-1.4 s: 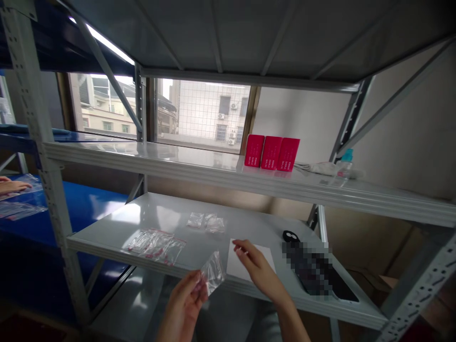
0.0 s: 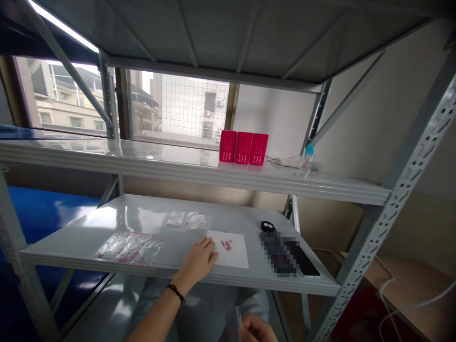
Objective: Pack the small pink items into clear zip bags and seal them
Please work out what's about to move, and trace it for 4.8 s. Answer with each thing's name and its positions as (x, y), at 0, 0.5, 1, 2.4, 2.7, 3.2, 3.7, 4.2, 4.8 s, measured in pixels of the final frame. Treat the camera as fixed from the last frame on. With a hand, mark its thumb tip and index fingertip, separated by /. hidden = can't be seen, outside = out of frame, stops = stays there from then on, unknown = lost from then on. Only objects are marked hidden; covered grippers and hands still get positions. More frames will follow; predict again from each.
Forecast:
small clear zip bag: hidden hidden (211, 332) (188, 340) (191, 336) (193, 335) outside (202, 319) (164, 309)
left hand: (215, 253)/(217, 244) (214, 251)/(215, 242) (199, 279)/(204, 277) (192, 327)/outside (194, 329)/outside (188, 335)/outside (183, 333)/outside (200, 337)/outside (172, 298)/(174, 292)

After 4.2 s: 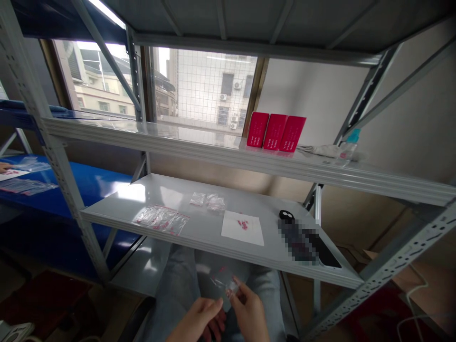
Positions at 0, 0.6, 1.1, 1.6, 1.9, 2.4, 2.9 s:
small clear zip bag: (224, 283) (192, 270) (207, 267) hidden hidden hidden hidden
left hand: (223, 296)/(226, 315) (199, 263)/(200, 258) (217, 262)/(214, 255) unknown
right hand: (227, 288)/(228, 279) (220, 278)/(214, 275) (220, 277)/(216, 279) (257, 211)/(257, 224) (244, 214)/(243, 219) stops

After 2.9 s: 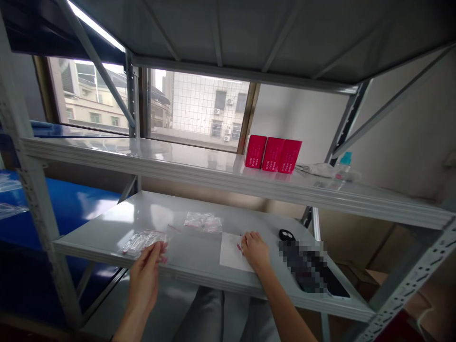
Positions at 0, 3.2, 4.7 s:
small clear zip bag: (163, 247) (214, 326) (194, 255)
left hand: (159, 245)/(159, 243) (204, 331)/(213, 336) (201, 246)/(198, 246)
right hand: (245, 237)/(245, 241) outside (238, 300)/(238, 317)

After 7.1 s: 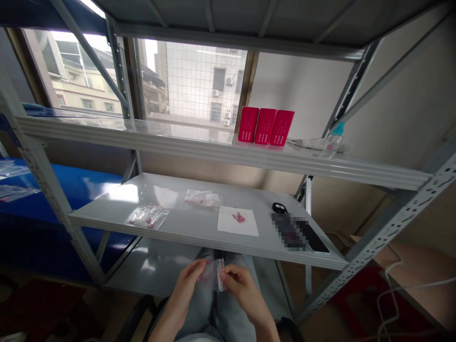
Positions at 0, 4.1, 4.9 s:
left hand: (204, 265)/(204, 265) (178, 191)/(176, 188) (182, 205)/(180, 203)
right hand: (221, 272)/(220, 285) (242, 205)/(242, 211) (242, 206)/(241, 211)

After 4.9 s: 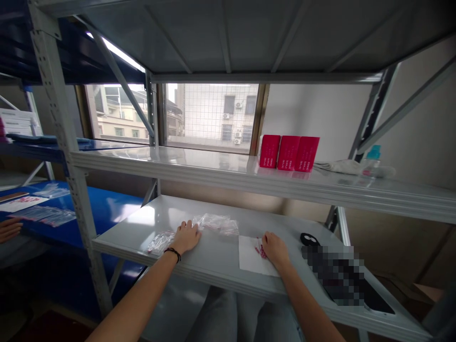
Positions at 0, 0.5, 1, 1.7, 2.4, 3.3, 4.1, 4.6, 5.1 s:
small clear zip bag: hidden (176, 240) (171, 241) (236, 304) (234, 322) (235, 326) (248, 310) (224, 303) (220, 311)
left hand: (200, 232)/(198, 228) (179, 245)/(176, 243) (179, 242)/(182, 243) (222, 284)/(223, 291) (235, 311)/(236, 329) (228, 314)/(233, 328) (247, 325)/outside (233, 295)/(235, 294) unknown
right hand: (265, 235)/(265, 241) (267, 231)/(266, 238) (283, 246)/(286, 262) (250, 307)/(251, 321) (234, 318)/(235, 338) (244, 334)/outside (249, 318)/(246, 303) (226, 314)/(223, 298) (241, 320)/(235, 315)

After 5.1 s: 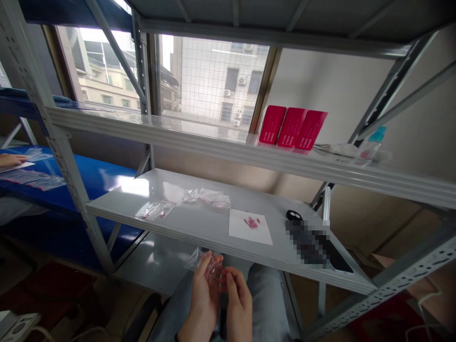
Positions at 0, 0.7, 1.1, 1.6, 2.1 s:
small clear zip bag: (208, 267) (215, 245) (191, 192) hidden hidden
right hand: (226, 274)/(221, 271) (234, 272)/(231, 284) (269, 210)/(269, 225) (247, 208)/(245, 213) (246, 210)/(244, 216)

